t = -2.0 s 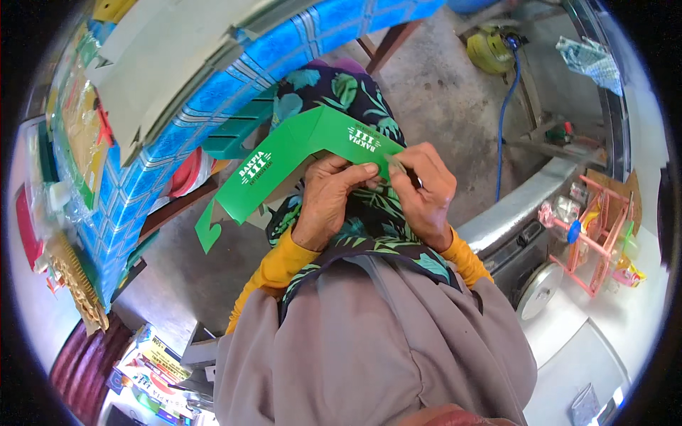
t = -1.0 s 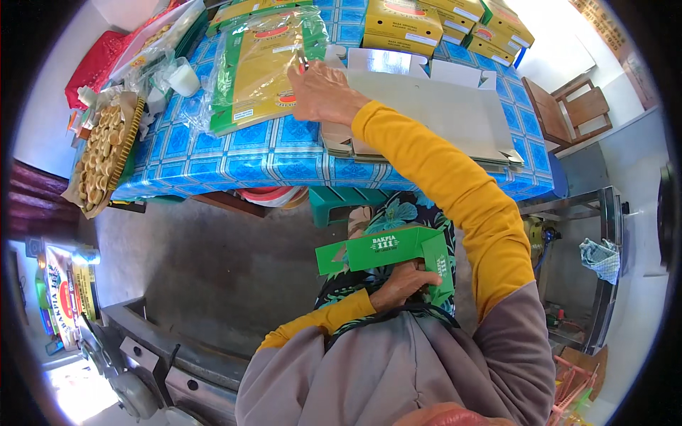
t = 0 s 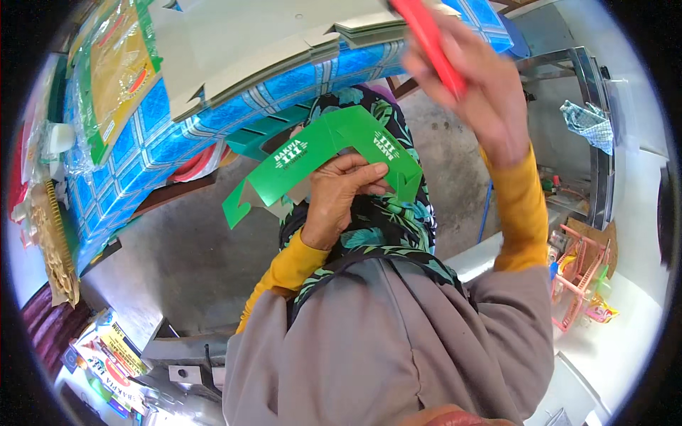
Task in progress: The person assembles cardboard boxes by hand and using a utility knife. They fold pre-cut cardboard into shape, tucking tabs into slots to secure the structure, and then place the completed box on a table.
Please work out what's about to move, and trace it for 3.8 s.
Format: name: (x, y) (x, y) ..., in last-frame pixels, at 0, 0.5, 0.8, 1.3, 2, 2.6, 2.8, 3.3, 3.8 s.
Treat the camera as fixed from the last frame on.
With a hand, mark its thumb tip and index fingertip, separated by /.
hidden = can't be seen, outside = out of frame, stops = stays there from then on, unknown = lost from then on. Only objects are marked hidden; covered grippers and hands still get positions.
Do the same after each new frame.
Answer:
green and yellow cardboard box: (325, 151) (340, 158) (336, 162) (341, 172) (324, 154) (315, 130) (338, 132) (339, 151) (333, 166)
red utility knife: (428, 40) (439, 197) (437, 199) (424, 205) (270, 57) (131, 56) stops
left hand: (381, 168)/(382, 161) (386, 177)/(386, 166) (386, 179)/(384, 172) (389, 186)/(388, 182) (390, 167)/(392, 165) (370, 135)/(373, 127) (387, 143)/(388, 129) (394, 165)/(396, 151) (390, 169)/(393, 157)
right hand: (451, 40)/(403, 18) (456, 218)/(454, 188) (459, 228)/(451, 194) (455, 240)/(437, 201) (326, 77)/(291, 50) (402, 174)/(396, 139) (415, 172)/(416, 146) (409, 173)/(409, 161) (403, 178)/(409, 177)

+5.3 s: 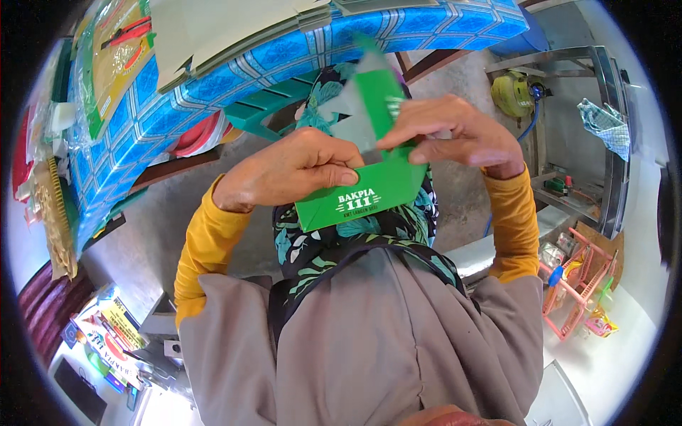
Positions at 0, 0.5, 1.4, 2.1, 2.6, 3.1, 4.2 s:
green and yellow cardboard box: (368, 165) (380, 157) (366, 170) (379, 166) (373, 149) (367, 154) (345, 172)
left hand: (357, 181)/(355, 179) (373, 167)/(374, 171) (364, 185)/(367, 190) (382, 160)/(393, 154) (379, 141)/(383, 142) (380, 144)/(381, 143) (384, 196)/(387, 191)
right hand: (415, 159)/(391, 143) (402, 167)/(409, 156) (381, 198)/(387, 190) (398, 189)/(395, 181) (441, 123)/(448, 108) (439, 131)/(451, 122) (399, 203)/(404, 182)

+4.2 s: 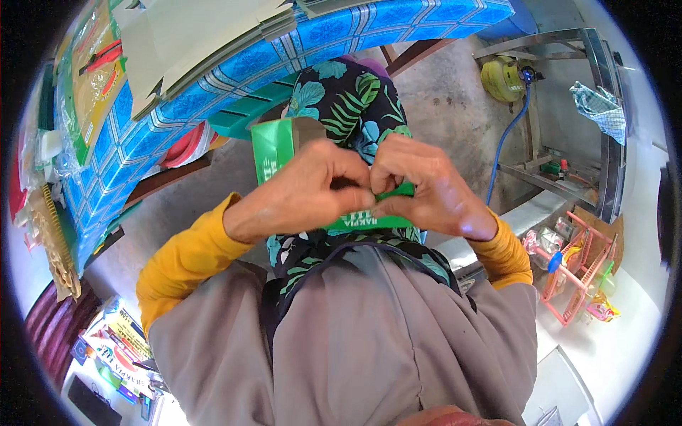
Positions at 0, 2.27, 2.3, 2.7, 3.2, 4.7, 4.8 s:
green and yellow cardboard box: (325, 181) (321, 126) (316, 126) (312, 145) (318, 164) (368, 144) (374, 165)
left hand: (367, 204)/(370, 197) (348, 175)/(350, 161) (347, 159)/(349, 147) (353, 150)/(356, 145) (371, 179)/(372, 173) (319, 139)/(311, 94) (320, 156)/(317, 122)
right hand: (383, 208)/(386, 189) (413, 129)/(407, 114) (407, 136)/(401, 124) (402, 179)/(392, 157) (383, 186)/(387, 172) (356, 72)/(341, 60) (358, 101)/(339, 74)

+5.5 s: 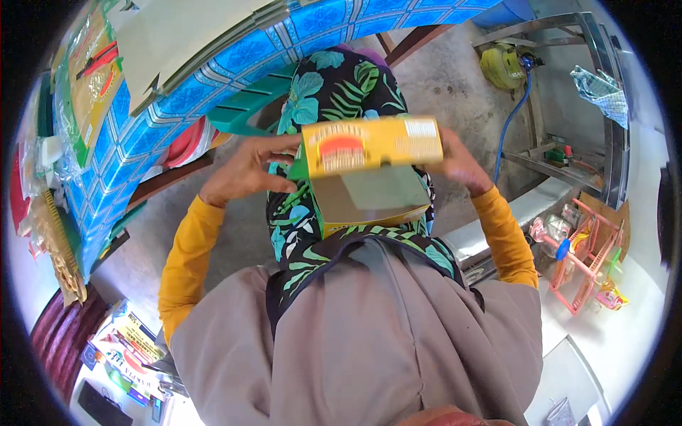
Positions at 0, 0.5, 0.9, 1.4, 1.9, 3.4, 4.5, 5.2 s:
green and yellow cardboard box: (370, 170) (359, 156) (354, 162) (346, 167) (344, 169) (321, 86) hidden hidden
left hand: (296, 194)/(311, 143) (318, 189)/(299, 121) (317, 180)/(312, 133) (309, 171)/(309, 133) (319, 176)/(318, 144) (302, 168)/(301, 153) unknown
right hand: (415, 167)/(401, 133) (413, 188)/(417, 126) (407, 175)/(408, 119) (402, 162)/(392, 114) (414, 146)/(392, 119) (462, 123)/(403, 53) unknown

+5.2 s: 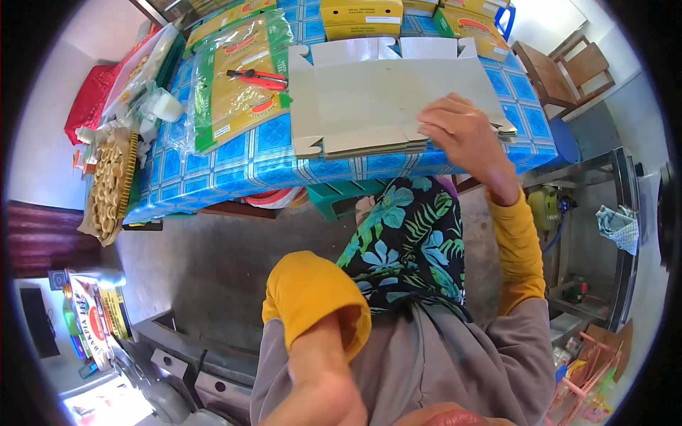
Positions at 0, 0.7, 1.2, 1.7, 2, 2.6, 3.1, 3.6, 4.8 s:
green and yellow cardboard box blank: (392, 96) (390, 98) (416, 149) (433, 140) (468, 166) (433, 150) (431, 145) (403, 158) (445, 163)
left hand: outside (240, 271)/(285, 195) (389, 200)/(355, 106) (455, 169)/(462, 159) (494, 208)/(504, 190) (501, 204)/(507, 188) (501, 210)/(506, 192) (495, 212)/(499, 193) (455, 172)/(458, 146)
right hand: (425, 134)/(429, 129) (412, 86)/(417, 81) (494, 138)/(490, 139) (454, 245)/(484, 202) (486, 271)/(514, 239) (531, 243)/(549, 227) (509, 227)/(527, 208) (507, 222)/(521, 202) (493, 214)/(515, 201)

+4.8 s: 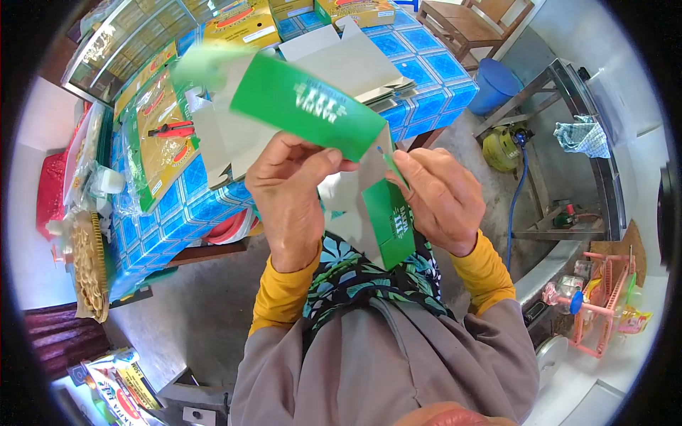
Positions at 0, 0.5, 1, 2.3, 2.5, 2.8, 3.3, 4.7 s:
green and yellow cardboard box blank: (336, 144) (316, 175) (318, 174) (354, 287) (353, 285) (350, 287) (353, 262) (354, 240)
left hand: (330, 150)/(323, 123) (373, 174)/(365, 151) (334, 163)/(324, 145) (391, 276)/(395, 276) (384, 274)/(385, 278) (375, 273)/(381, 275) (390, 284)/(397, 281) (393, 250)/(396, 243)
right hand: (396, 174)/(403, 151) (396, 177)/(394, 147) (388, 165)/(396, 142) (405, 270)/(406, 256) (402, 270)/(401, 263) (401, 267)/(402, 263) (417, 192)/(402, 178) (404, 262)/(406, 246)

